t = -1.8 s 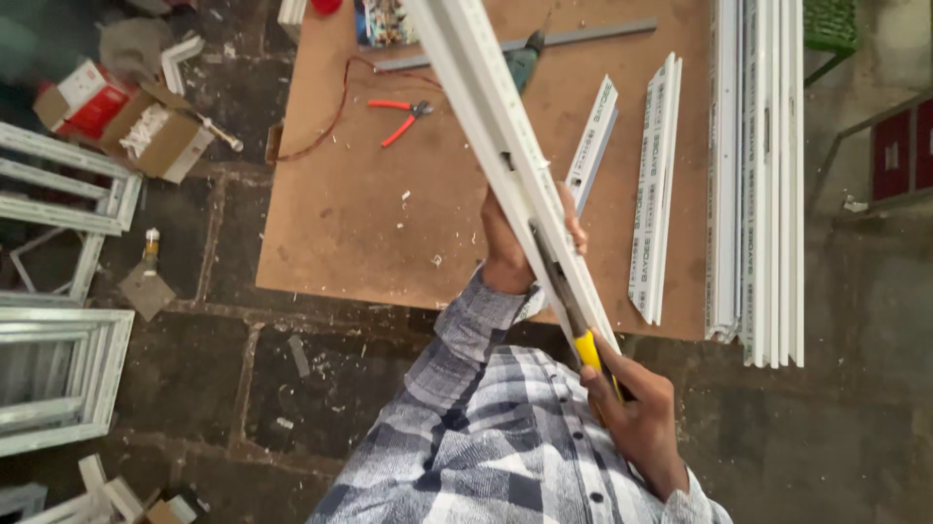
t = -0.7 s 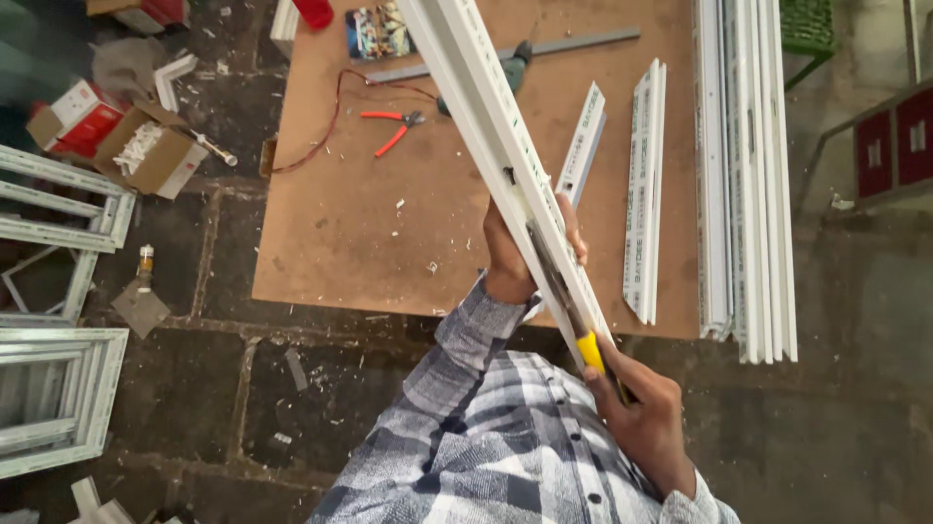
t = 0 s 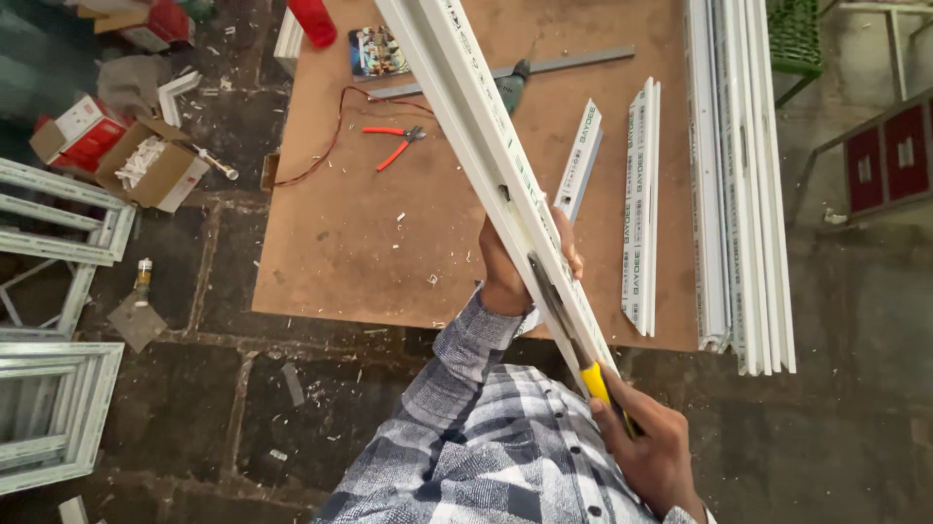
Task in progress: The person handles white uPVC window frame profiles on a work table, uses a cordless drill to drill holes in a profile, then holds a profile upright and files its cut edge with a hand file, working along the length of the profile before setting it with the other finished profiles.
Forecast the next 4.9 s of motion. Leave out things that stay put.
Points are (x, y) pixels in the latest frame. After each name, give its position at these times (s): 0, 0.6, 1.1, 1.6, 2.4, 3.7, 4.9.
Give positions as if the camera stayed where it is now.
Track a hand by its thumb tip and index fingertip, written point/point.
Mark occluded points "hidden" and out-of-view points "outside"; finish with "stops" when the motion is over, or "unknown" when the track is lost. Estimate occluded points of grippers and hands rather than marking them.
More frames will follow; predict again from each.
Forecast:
long white uPVC profile with slot: (509, 192) (515, 191) (537, 207) (536, 194) (529, 210) (540, 213) (525, 215)
yellow-handled hand file: (579, 351) (578, 346) (575, 320) (587, 345) (580, 349) (579, 328) (577, 334)
left hand: (508, 195)/(549, 217) (504, 196)/(554, 222) (515, 207)/(568, 239) (524, 197)/(575, 219) (521, 218)/(571, 241) (516, 213)/(578, 237) (514, 222)/(566, 255)

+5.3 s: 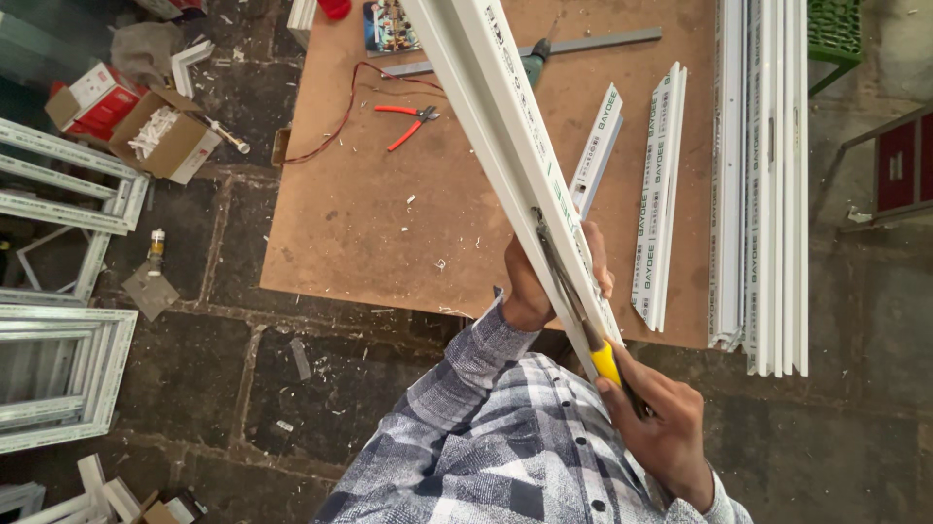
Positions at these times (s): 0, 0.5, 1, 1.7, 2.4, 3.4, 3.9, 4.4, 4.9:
long white uPVC profile with slot: (541, 207) (538, 205) (531, 176) (529, 180) (530, 179) (546, 185) (562, 190) (555, 193) (520, 189)
yellow-handled hand file: (586, 323) (575, 314) (595, 332) (589, 306) (584, 291) (590, 285) (607, 323) (614, 323) (633, 356)
left hand: (528, 211)/(585, 216) (515, 213)/(577, 258) (489, 189)/(547, 188) (487, 192)/(539, 189) (486, 195)/(538, 192) (506, 215)/(560, 218) (526, 207)/(572, 208) (513, 202)/(567, 201) (473, 191)/(533, 188)
right hand: (599, 380)/(612, 339) (584, 370)/(597, 330) (608, 382)/(621, 346) (599, 367)/(613, 318) (588, 345)/(602, 308) (596, 340)/(609, 301) (611, 370)/(626, 332) (619, 376)/(639, 341) (636, 404)/(657, 375)

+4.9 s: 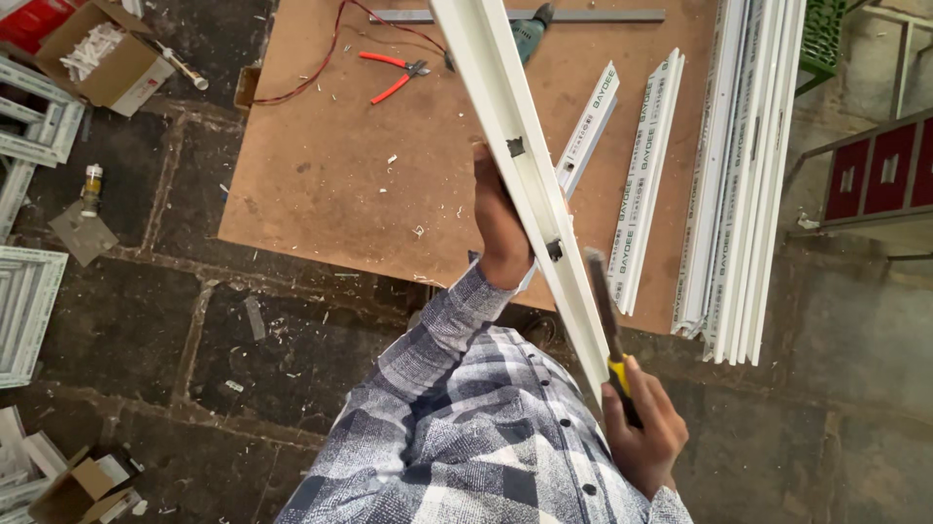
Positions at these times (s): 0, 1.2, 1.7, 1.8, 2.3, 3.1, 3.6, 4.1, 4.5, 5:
long white uPVC profile with slot: (520, 157) (513, 176) (513, 172) (505, 170) (489, 175) (484, 196) (503, 216) (509, 209) (508, 213) (502, 216)
yellow-handled hand file: (611, 338) (596, 372) (586, 392) (575, 390) (580, 392) (572, 363) (571, 351) (575, 356) (571, 352) (564, 351)
left hand: (471, 153)/(534, 157) (471, 165)/(539, 182) (477, 153)/(543, 171) (474, 152)/(537, 167) (468, 160)/(511, 188) (495, 186)/(505, 215) (500, 204)/(519, 232) (510, 202)/(529, 234) (505, 197)/(523, 233) (507, 202)/(521, 237)
right hand: (609, 384)/(633, 358) (599, 416)/(617, 389) (599, 439)/(587, 418) (598, 433)/(584, 410) (599, 434)/(592, 387) (590, 407)/(593, 371) (584, 395)/(589, 361) (585, 395)/(593, 358) (580, 393)/(588, 356) (573, 396)/(583, 357)

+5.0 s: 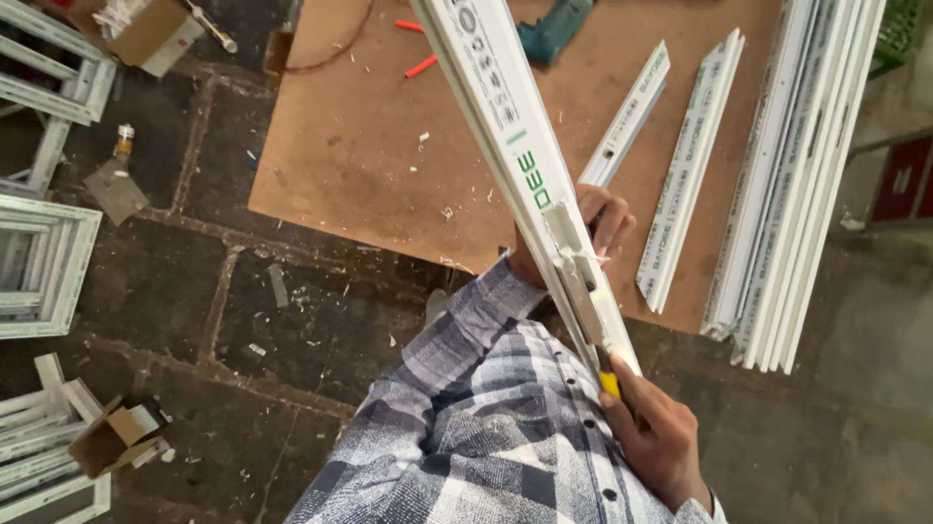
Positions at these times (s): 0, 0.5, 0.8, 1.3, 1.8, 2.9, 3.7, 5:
long white uPVC profile with slot: (548, 207) (540, 208) (535, 209) (543, 216) (539, 220) (562, 230) (574, 222) (529, 223)
yellow-handled hand file: (598, 349) (589, 346) (583, 339) (597, 361) (623, 329) (651, 310) (630, 250) (635, 350)
left hand: (556, 193)/(566, 230) (549, 201)/(559, 236) (540, 205)/(561, 236) (538, 210)/(561, 239) (534, 210)/(553, 241) (547, 230)/(591, 268) (592, 257)/(624, 254) (554, 184)/(561, 251)
right hand: (604, 396)/(618, 357) (595, 397)/(607, 354) (589, 392)/(601, 346) (606, 402)/(602, 349) (619, 368)/(634, 338) (657, 347)/(659, 318) (599, 275)/(621, 261) (605, 344)/(618, 321)

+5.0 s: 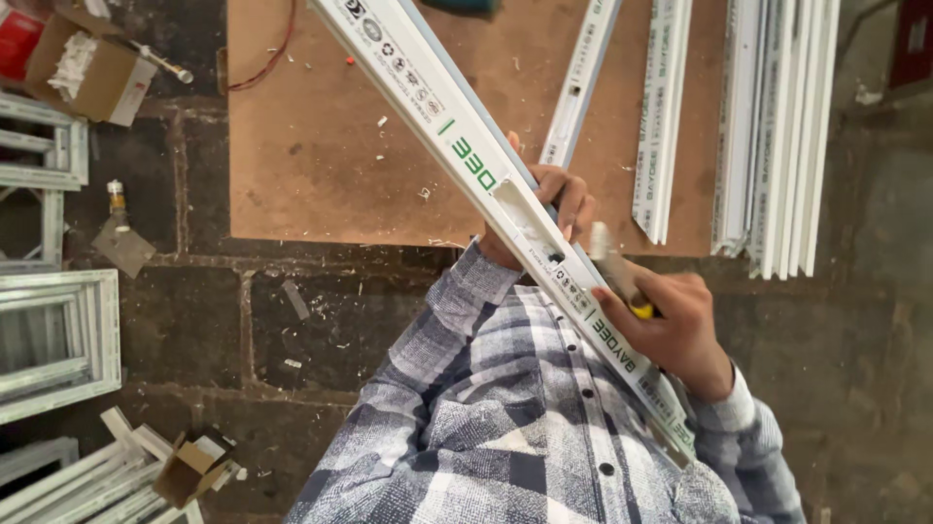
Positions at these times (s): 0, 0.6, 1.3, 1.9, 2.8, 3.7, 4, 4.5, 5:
long white uPVC profile with slot: (499, 183) (522, 200) (517, 217) (508, 163) (684, 57) (685, 11) stops
yellow-handled hand file: (630, 291) (571, 294) (645, 174) (660, 301) (646, 210) (709, 201) (714, 211) (686, 349) (685, 335)
long white uPVC profile with notches: (738, 80) (738, 80) (738, 80) (738, 80) (738, 80) (738, 80) outside outside outside
left hand: (508, 136)/(532, 206) (531, 146)/(550, 215) (532, 162)/(550, 225) (517, 157)/(543, 184) (567, 209)/(573, 217) (528, 227)/(538, 234) (549, 206)/(562, 216) (712, 113)/(727, 144) (719, 87)/(754, 93)
right hand: (597, 291)/(605, 265) (592, 299)/(589, 265) (669, 168)/(675, 184) (619, 325)/(636, 302) (632, 200)/(645, 205) (705, 194)/(722, 197) (681, 218)/(696, 232) (706, 351)/(657, 335) (675, 334)/(672, 313)

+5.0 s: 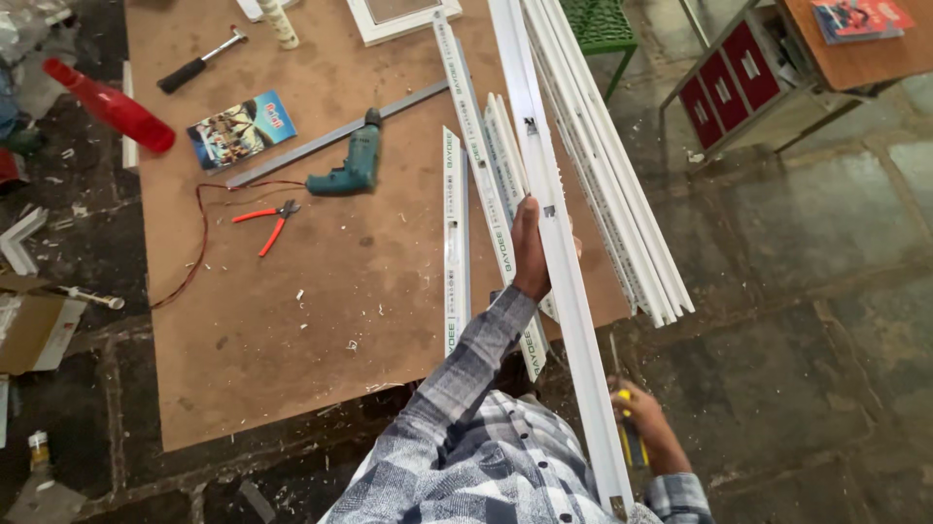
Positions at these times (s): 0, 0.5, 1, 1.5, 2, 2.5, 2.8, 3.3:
yellow-handled hand file: (621, 396) (619, 349) (539, 389) (534, 384) (525, 380) (497, 337) (534, 381) (536, 383)
long white uPVC profile with notches: (545, 189) (461, 225) (431, 247) (421, 259) (420, 249) (401, 223) (428, 254) (429, 255)
left hand: (526, 204)/(555, 199) (416, 191)/(481, 191) (387, 209)/(463, 221) (376, 222)/(456, 236) (371, 217)/(451, 236) (401, 230)/(482, 246) (392, 220)/(474, 242) (391, 215)/(467, 244)
right hand: (611, 398)/(604, 379) (618, 403)/(619, 371) (567, 439)/(559, 400) (567, 441)/(562, 402) (551, 431)/(546, 396) (527, 396)/(524, 365) (559, 425)/(554, 390) (565, 435)/(561, 398)

